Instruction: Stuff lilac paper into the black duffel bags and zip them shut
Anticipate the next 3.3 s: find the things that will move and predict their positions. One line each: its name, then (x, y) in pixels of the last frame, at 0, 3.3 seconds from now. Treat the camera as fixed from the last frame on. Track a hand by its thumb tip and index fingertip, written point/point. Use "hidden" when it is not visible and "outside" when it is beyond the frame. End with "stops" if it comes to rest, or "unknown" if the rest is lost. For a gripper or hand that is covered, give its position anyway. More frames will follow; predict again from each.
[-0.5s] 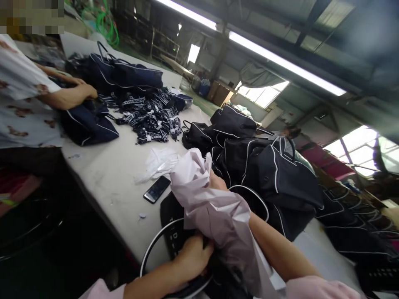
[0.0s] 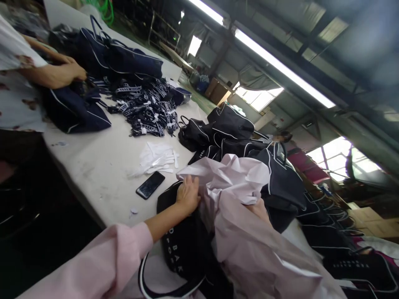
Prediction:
black duffel bag with white piping: (184, 245) (176, 213)
crumpled lilac paper sheet: (240, 216) (205, 215)
left hand: (198, 189)/(196, 183) (180, 205)/(184, 209)
right hand: (232, 198)/(236, 196) (213, 199)/(208, 196)

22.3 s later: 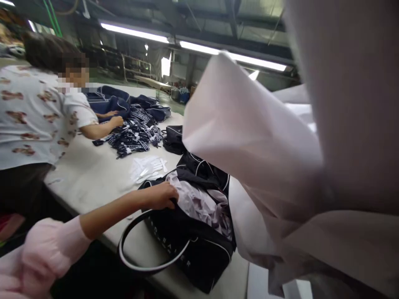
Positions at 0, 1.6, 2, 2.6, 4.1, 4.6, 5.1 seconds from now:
black duffel bag with white piping: (190, 233) hidden hidden (149, 204) (148, 205) (144, 199) (149, 201)
crumpled lilac paper sheet: hidden (192, 171) (195, 171) (199, 163) hidden hidden hidden

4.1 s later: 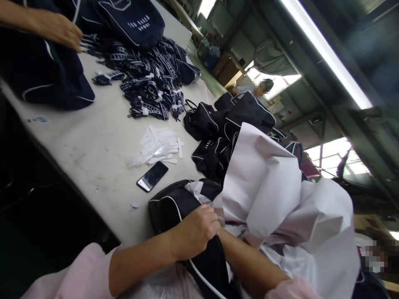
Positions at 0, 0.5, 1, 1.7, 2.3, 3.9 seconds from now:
black duffel bag with white piping: (190, 241) (189, 233) (202, 249) (198, 248) (194, 238) (186, 249)
crumpled lilac paper sheet: hidden hidden hidden (296, 245) (298, 253) (318, 232)
left hand: (218, 230)/(217, 237) (219, 228)/(223, 228) (211, 204)/(216, 204) (206, 198)/(209, 190) (212, 190)/(215, 190) (203, 209)/(204, 203)

